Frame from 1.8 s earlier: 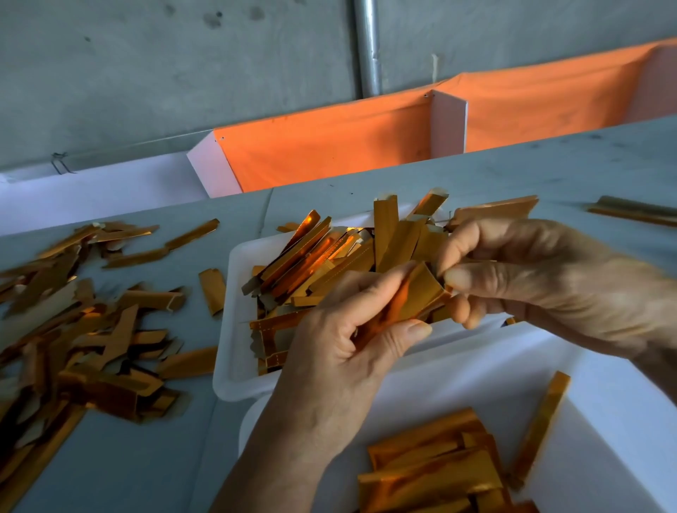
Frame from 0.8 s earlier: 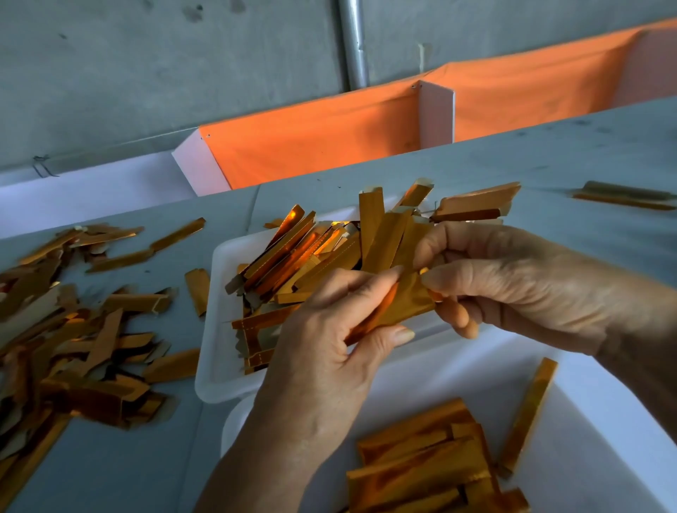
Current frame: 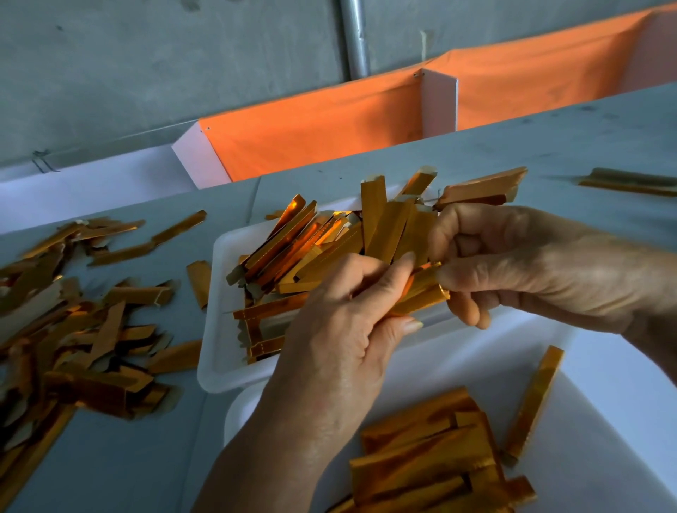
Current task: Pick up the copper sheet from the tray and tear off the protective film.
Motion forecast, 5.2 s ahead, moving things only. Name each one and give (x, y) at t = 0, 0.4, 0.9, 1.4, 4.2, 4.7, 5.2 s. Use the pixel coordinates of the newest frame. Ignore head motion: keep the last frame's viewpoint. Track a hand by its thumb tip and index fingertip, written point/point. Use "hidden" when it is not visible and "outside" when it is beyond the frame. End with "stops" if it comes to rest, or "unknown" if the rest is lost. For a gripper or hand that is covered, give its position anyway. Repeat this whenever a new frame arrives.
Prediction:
copper-gold foil sleeve with end flaps: (415, 293) (420, 289) (413, 286) (425, 276) hidden (385, 248) (406, 300)
left hand: (426, 322)/(425, 247) (434, 315)/(428, 242) (431, 313)/(423, 227) (422, 299)/(423, 227) unknown
right hand: (444, 284)/(439, 273) (455, 284)/(436, 259) (443, 274)/(431, 256) (449, 274)/(436, 251) unknown

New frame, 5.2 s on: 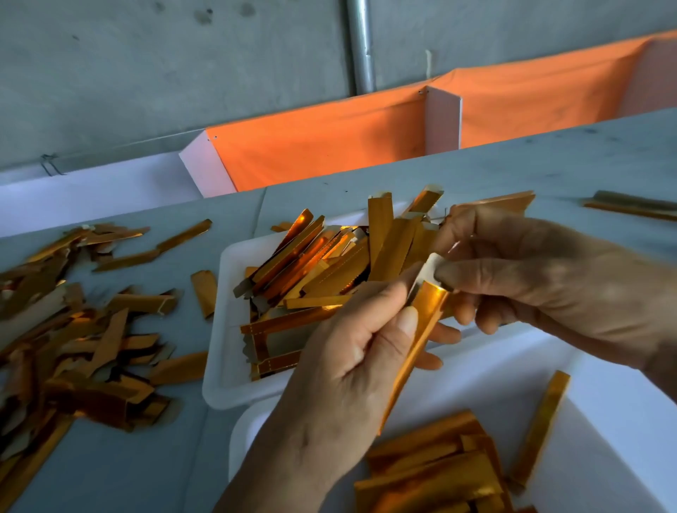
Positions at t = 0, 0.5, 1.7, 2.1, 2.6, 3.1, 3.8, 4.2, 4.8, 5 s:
copper-gold foil sleeve with end flaps: (419, 323) (419, 298) (439, 293) (430, 285) (418, 293) (418, 298) (422, 309) (419, 305) (407, 306) (412, 308)
left hand: (406, 306)/(438, 282) (446, 321)/(420, 249) (447, 309)/(435, 239) (443, 304)/(424, 239) (447, 320)/(415, 241) (422, 318)/(414, 255) (425, 320)/(419, 266) (425, 320)/(417, 260) (431, 323)/(425, 285) (429, 320)/(422, 287)
right hand: (443, 278)/(442, 277) (461, 281)/(451, 293) (430, 281)/(447, 274) (461, 303)/(454, 263) (453, 310)/(445, 277) (462, 273)/(431, 278) (448, 304)/(436, 284) (454, 300)/(444, 283) (452, 299)/(439, 286) (429, 313)/(434, 293)

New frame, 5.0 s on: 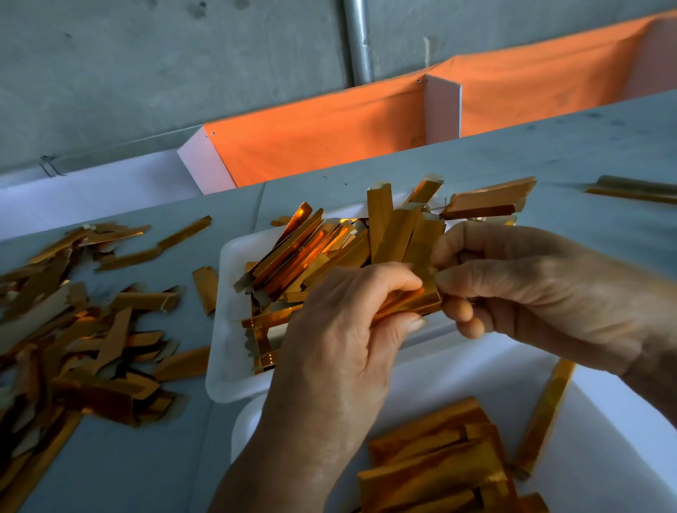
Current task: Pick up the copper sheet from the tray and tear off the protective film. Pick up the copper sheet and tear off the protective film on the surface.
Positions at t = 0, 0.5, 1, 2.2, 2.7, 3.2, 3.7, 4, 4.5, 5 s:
copper-gold foil sleeve with end flaps: (410, 298) (409, 302) (414, 301) (416, 323) (405, 402) (423, 432) stops
copper-gold foil sleeve with end flaps: hidden hidden hidden hidden hidden hidden hidden hidden (340, 236) (381, 208)
left hand: (428, 310)/(421, 277) (430, 314)/(427, 277) (430, 311)/(423, 278) (454, 344)/(441, 273) (403, 281)/(403, 263) (355, 294)/(361, 279) (331, 252)/(346, 233) (363, 264)/(357, 252) (340, 255)/(342, 248) (338, 213)/(358, 212)
right hand: (428, 302)/(433, 283) (451, 280)/(435, 271) (447, 285)/(436, 278) (434, 300)/(429, 307) (426, 345)/(428, 343) (402, 294)/(400, 298) (408, 287)/(408, 285) (400, 295)/(398, 294) (409, 292)/(400, 291) (432, 235)/(408, 241)

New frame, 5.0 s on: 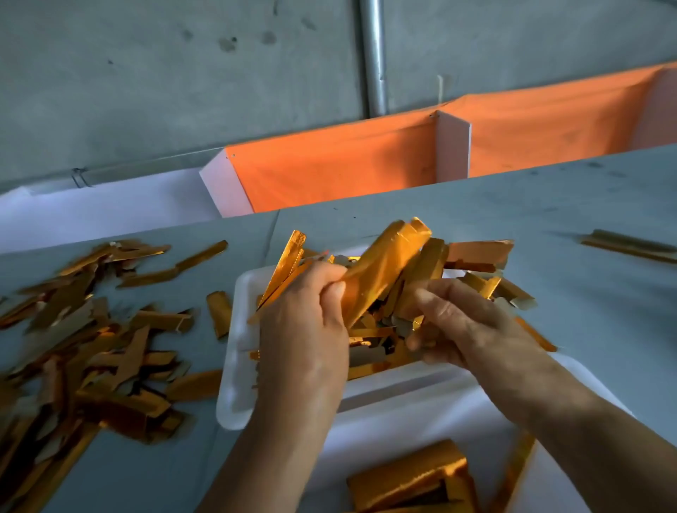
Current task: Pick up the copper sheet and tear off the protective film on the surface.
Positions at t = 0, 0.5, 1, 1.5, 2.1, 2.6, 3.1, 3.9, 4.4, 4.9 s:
copper-gold foil sleeve with end flaps: (378, 270) (414, 336) (407, 303) (386, 308) (390, 318) (378, 318) (397, 327) (399, 337) (397, 330) (399, 339)
left hand: (341, 271)/(358, 271) (412, 342)/(412, 331) (415, 335)/(396, 278) (403, 338)/(385, 293) (413, 338)/(403, 283) (391, 333)/(386, 292) (401, 342)/(407, 292) (408, 350)/(414, 299) (399, 346)/(409, 291) (405, 354)/(409, 288)
right hand: (420, 298)/(401, 297) (414, 306)/(404, 316) (442, 284)/(416, 268) (431, 293)/(425, 275) (421, 317)/(400, 309) (416, 303)/(396, 299) (422, 308)/(407, 310) (430, 325)/(410, 314) (417, 310)/(417, 311) (410, 328)/(423, 324)

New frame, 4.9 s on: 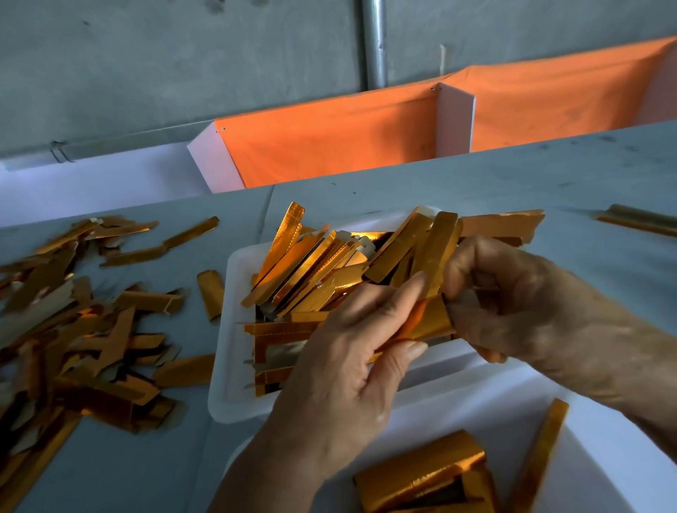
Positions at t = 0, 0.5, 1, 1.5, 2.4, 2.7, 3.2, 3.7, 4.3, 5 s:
copper-gold foil sleeve with end flaps: (421, 322) (409, 322) (409, 322) (415, 322) (420, 301) (394, 313) (386, 269) (420, 291) (417, 325) (429, 298)
left hand: (429, 338)/(433, 262) (431, 339)/(426, 295) (431, 337)/(427, 293) (431, 339)/(431, 296) (411, 322)/(406, 260) (414, 326)/(406, 255) (389, 307)/(374, 218) (404, 295)/(415, 247) (430, 326)/(438, 261) (432, 315)/(430, 256)
right hand: (433, 309)/(451, 304) (481, 322)/(445, 295) (458, 319)/(442, 299) (450, 325)/(432, 299) (442, 283)/(423, 286) (442, 293)/(421, 289) (421, 321)/(420, 315) (393, 333)/(398, 315) (462, 273)/(431, 282) (460, 268)/(446, 284)

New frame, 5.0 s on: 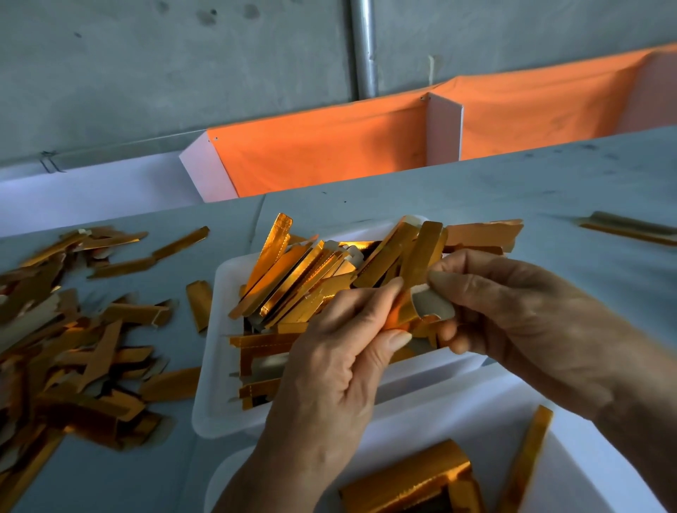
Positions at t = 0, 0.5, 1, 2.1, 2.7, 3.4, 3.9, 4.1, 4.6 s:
copper-gold foil sleeve with end flaps: (408, 310) (415, 324) (396, 314) (409, 316) (406, 325) (390, 328) (389, 334) (389, 334) (381, 331)
left hand: (411, 326)/(410, 267) (421, 339)/(420, 279) (402, 330)/(402, 270) (411, 336)/(406, 271) (413, 340)/(410, 278) (420, 344)/(411, 307) (406, 342)/(412, 312) (408, 343)/(412, 316) (417, 343)/(397, 304)
right hand: (438, 280)/(424, 296) (414, 315)/(420, 315) (429, 321)/(415, 304) (436, 305)/(417, 300) (421, 317)/(423, 298) (428, 314)/(422, 307) (417, 323)/(419, 314) (428, 322)/(420, 311) (431, 321)/(426, 300)

